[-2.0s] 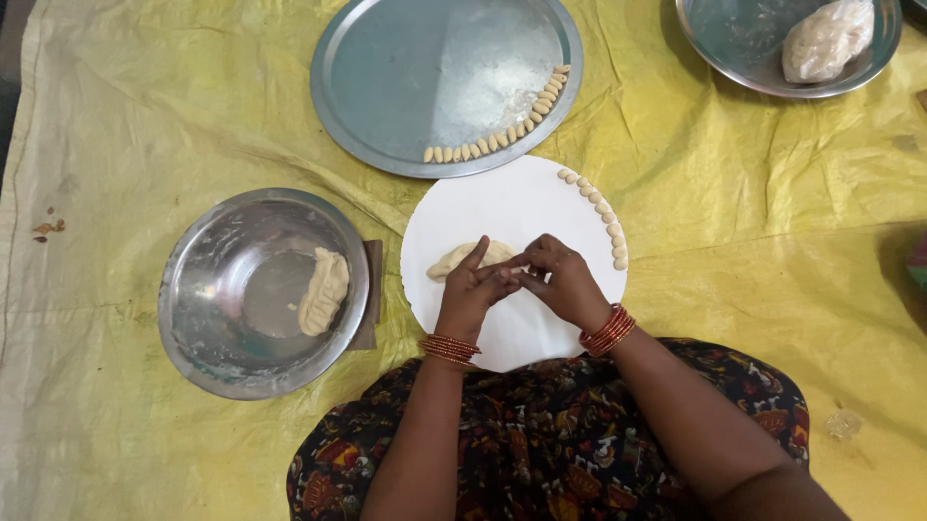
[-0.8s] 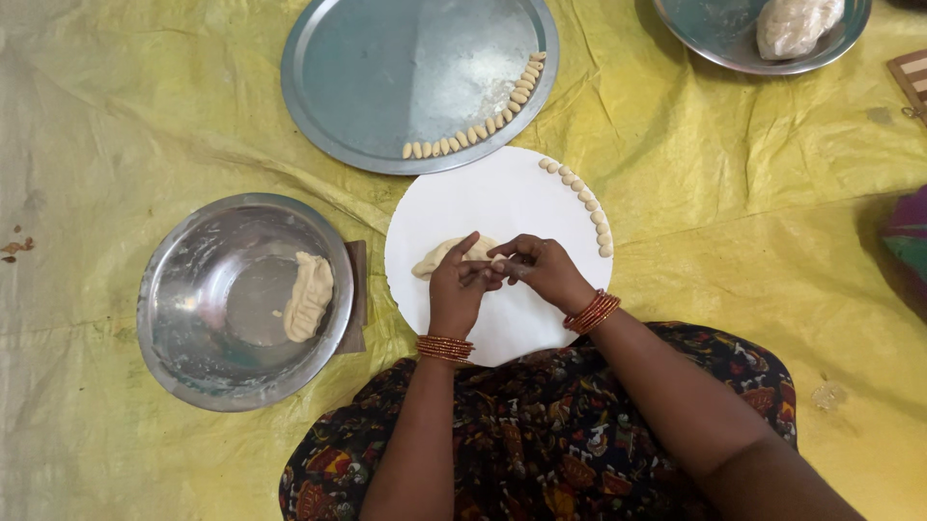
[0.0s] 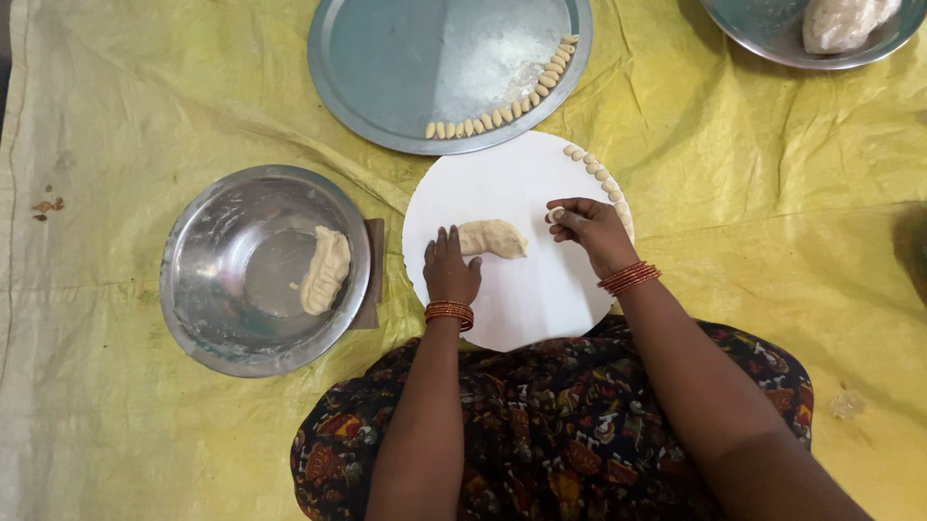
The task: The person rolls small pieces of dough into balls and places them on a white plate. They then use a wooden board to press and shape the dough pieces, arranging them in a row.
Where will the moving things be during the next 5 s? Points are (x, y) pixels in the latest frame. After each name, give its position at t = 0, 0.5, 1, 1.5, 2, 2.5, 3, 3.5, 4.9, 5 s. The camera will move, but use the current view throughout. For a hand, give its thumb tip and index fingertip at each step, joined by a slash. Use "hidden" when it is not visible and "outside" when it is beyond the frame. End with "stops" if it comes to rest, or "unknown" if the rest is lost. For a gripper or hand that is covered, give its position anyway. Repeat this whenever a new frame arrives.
small dough ball: (555, 214) (544, 224) (539, 227) (538, 229) (543, 224) (544, 220) (546, 221) (553, 214) (524, 264) (522, 266)
elongated dough piece: (488, 239) (500, 247) (323, 218) (313, 231) (306, 234) stops
ridged wooden board: (374, 271) (374, 271) (374, 271) (374, 271) (363, 249) (365, 256) (372, 263) (440, 259) (516, 281) (516, 282)
left hand: (480, 259)/(451, 223) (500, 267)/(481, 253) (339, 227)/(302, 210) (372, 251)/(347, 234) (362, 255)/(347, 244) (377, 278)/(347, 272) (401, 276)/(372, 292) (438, 291)/(401, 277) (524, 304)/(500, 294) (524, 305)/(500, 296)
right hand: (557, 213)/(551, 209) (547, 223)/(541, 221) (543, 223)/(538, 220) (544, 224)/(538, 221) (546, 225)/(541, 220) (547, 226)/(542, 218) (544, 226)/(543, 226) (548, 215)/(549, 214) (522, 268)/(537, 260) (520, 269)/(536, 262)

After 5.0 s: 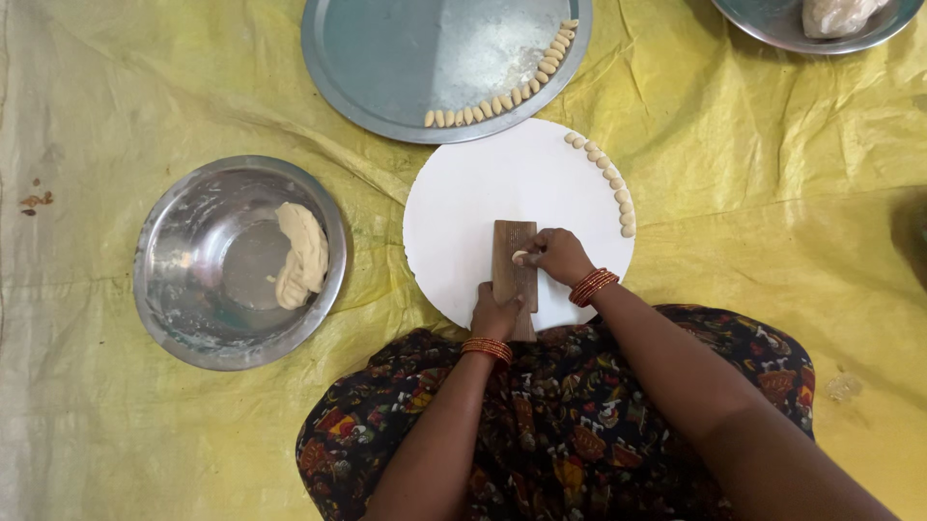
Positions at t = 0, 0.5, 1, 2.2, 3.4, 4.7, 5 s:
small dough ball: (519, 258) (513, 265) (513, 254) (524, 210) (541, 149) stops
ridged wooden board: (514, 274) (513, 273) (512, 271) (513, 270) (526, 265) (535, 271) (532, 272)
clear plastic bag: hidden hidden hidden hidden (693, 229) (683, 235) (721, 180)
left hand: (521, 296)/(496, 288) (516, 294)/(495, 287) (519, 296)/(492, 284) (520, 296)/(496, 286) (532, 298)/(498, 277) (539, 296)/(509, 268) (543, 293)/(519, 266)
right hand: (517, 261)/(532, 253) (513, 270)/(524, 263) (517, 255)/(538, 236) (528, 216)/(528, 203) (703, 221)/(750, 188) (706, 225)/(737, 233) (756, 175)/(758, 169)

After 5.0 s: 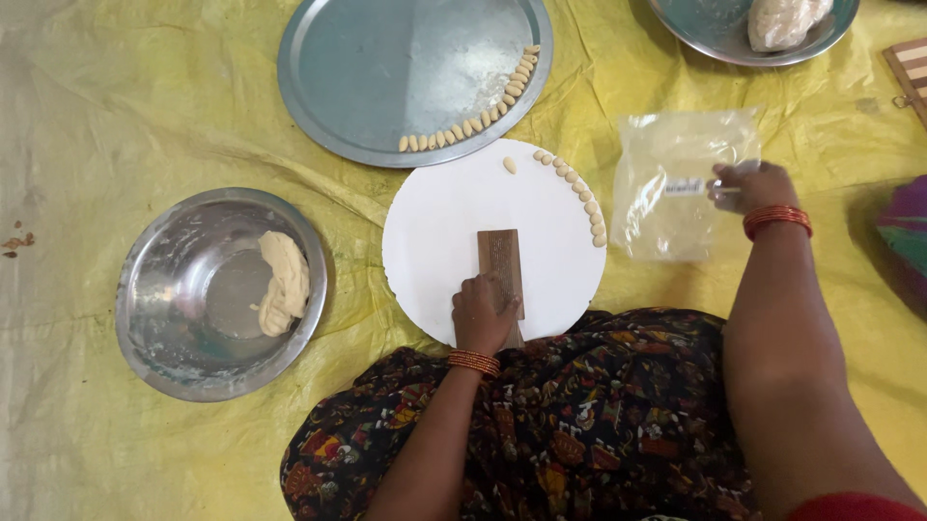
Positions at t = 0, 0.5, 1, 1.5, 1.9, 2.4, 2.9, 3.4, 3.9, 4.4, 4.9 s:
clear plastic bag: (684, 185) (542, 210) (461, 210) (453, 189) (436, 210) (424, 251) (422, 245) (464, 306) (467, 318) (438, 293) (432, 222)
left hand: (519, 302)/(495, 276) (496, 271)/(499, 235) (449, 257)/(445, 230) (478, 240)/(473, 223) (483, 242)/(477, 244) (450, 255)/(448, 256) (464, 242)/(459, 242) (478, 246)/(474, 247) (461, 255)/(463, 250) (409, 223)/(418, 221) (446, 230)/(437, 223)
right hand: (716, 179)/(718, 174) (583, 184)/(583, 181) (568, 171)/(560, 171) (486, 250)/(483, 220) (492, 239)/(496, 231) (473, 276)/(476, 271) (483, 256)/(486, 241) (491, 247)/(488, 236) (484, 266)/(479, 259) (478, 258)/(475, 251) (481, 245)/(480, 237)

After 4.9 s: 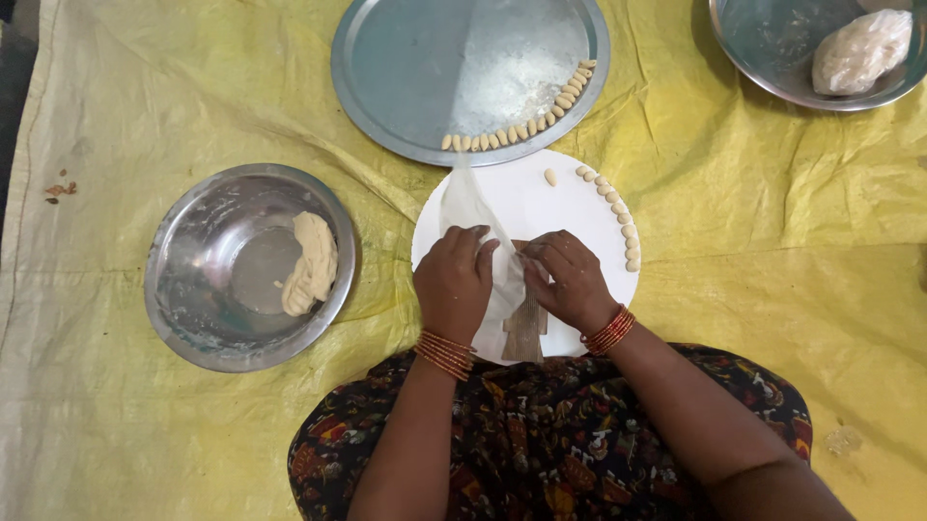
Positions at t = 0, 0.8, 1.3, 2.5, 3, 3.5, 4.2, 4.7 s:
clear plastic bag: (479, 232) (495, 254) (470, 257) (506, 297) (483, 306) (495, 288) (349, 204) (213, 249)
left hand: (492, 241)/(484, 233) (490, 256)/(478, 226) (420, 228)/(420, 233) (503, 253)/(508, 247) (440, 235)/(447, 238) (458, 236)/(455, 242) (333, 254)/(287, 211) (192, 309)/(140, 267)
right hand: (525, 260)/(526, 252) (514, 273)/(526, 269) (516, 281)/(527, 278) (519, 270)/(526, 267) (520, 294)/(517, 301) (534, 256)/(527, 243) (383, 186)/(356, 165) (319, 228)/(313, 205)

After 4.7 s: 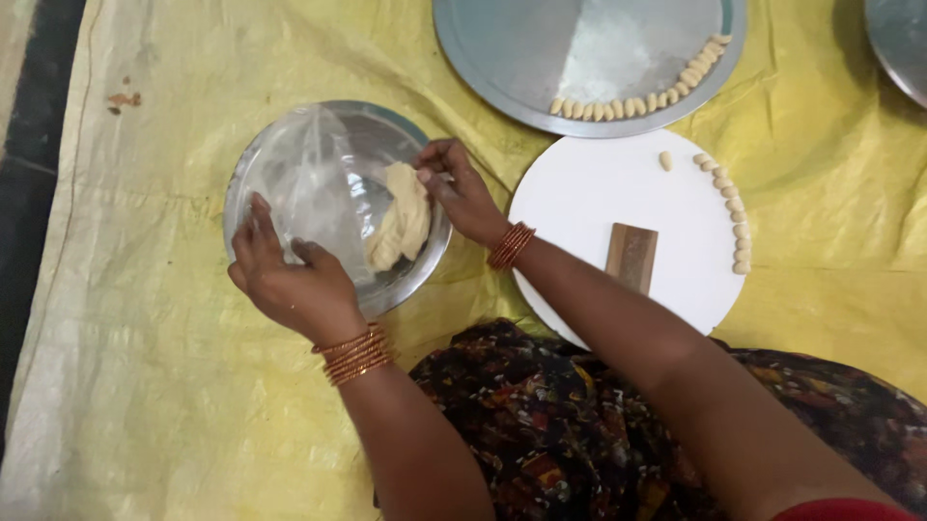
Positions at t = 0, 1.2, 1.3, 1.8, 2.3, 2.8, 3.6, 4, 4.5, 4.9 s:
elongated dough piece: (408, 191) (522, 230) (543, 239) (560, 224) (560, 224) (560, 224) (560, 224) (556, 233) (620, 248) (588, 264)
large dough lump: (392, 237) (392, 237) (392, 237) (397, 250) (395, 237) (447, 127) (452, 202) (420, 204) (388, 206) (375, 198)
clear plastic bag: (319, 188) (336, 185) (340, 185) (349, 183) (339, 187) (405, 180) (477, 193) (474, 195) (385, 206) (384, 186)
left hand: (297, 250)/(256, 196) (310, 247)/(264, 181) (313, 248)/(270, 181) (319, 242)/(275, 176) (325, 238)/(274, 180) (377, 217)/(357, 147) (457, 195)/(421, 127) (443, 200)/(430, 139) (464, 206)/(465, 170) (600, 288)/(581, 260)
right hand: (419, 182)/(416, 156) (541, 230)/(536, 206) (561, 244)/(552, 221) (428, 254)/(431, 237) (410, 252)/(402, 223) (477, 166)/(488, 118) (584, 192)/(567, 180) (567, 253)/(568, 228) (611, 262)/(607, 245) (581, 290)/(584, 261)

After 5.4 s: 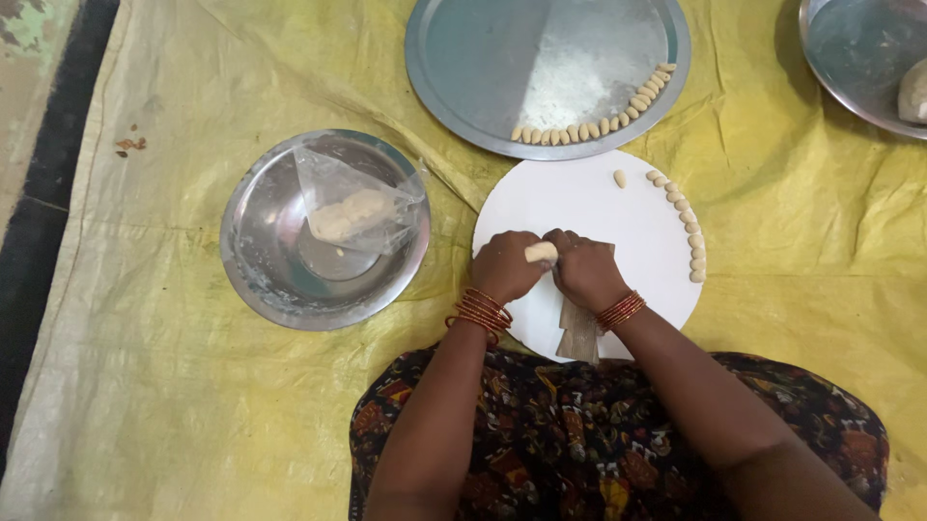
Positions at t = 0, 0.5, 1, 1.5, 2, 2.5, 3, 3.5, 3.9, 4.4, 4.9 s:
elongated dough piece: (540, 252) (567, 213) (581, 210) stops
large dough lump: (349, 216) (349, 216) (349, 216) (353, 244) (356, 253) (358, 262) (358, 255) (347, 261) (338, 265) (367, 187) (346, 229)
torn dough chunk: hidden (508, 225) (505, 206) (425, 176) (392, 208) hidden hidden hidden hidden hidden hidden
clear plastic bag: (356, 204) (356, 204) (356, 204) (339, 224) (334, 224) (343, 225) (337, 240) (345, 237) (317, 254) (350, 191) (348, 221)
left hand: (551, 266)/(543, 254) (528, 240)/(519, 219) (449, 221)/(441, 212) (395, 208)/(369, 171) (391, 210)/(378, 169) (412, 212)/(391, 183) (387, 209)/(386, 202) (407, 237)/(392, 235) (379, 232)/(371, 246) (329, 211)/(334, 213) (328, 251)/(303, 256)
right hand: (553, 261)/(550, 240) (574, 226)/(582, 197) (516, 185)/(513, 189) (425, 172)/(443, 159) (402, 229)/(386, 198) (458, 218)/(455, 210) (622, 267)/(619, 259) (609, 270)/(610, 260) stops

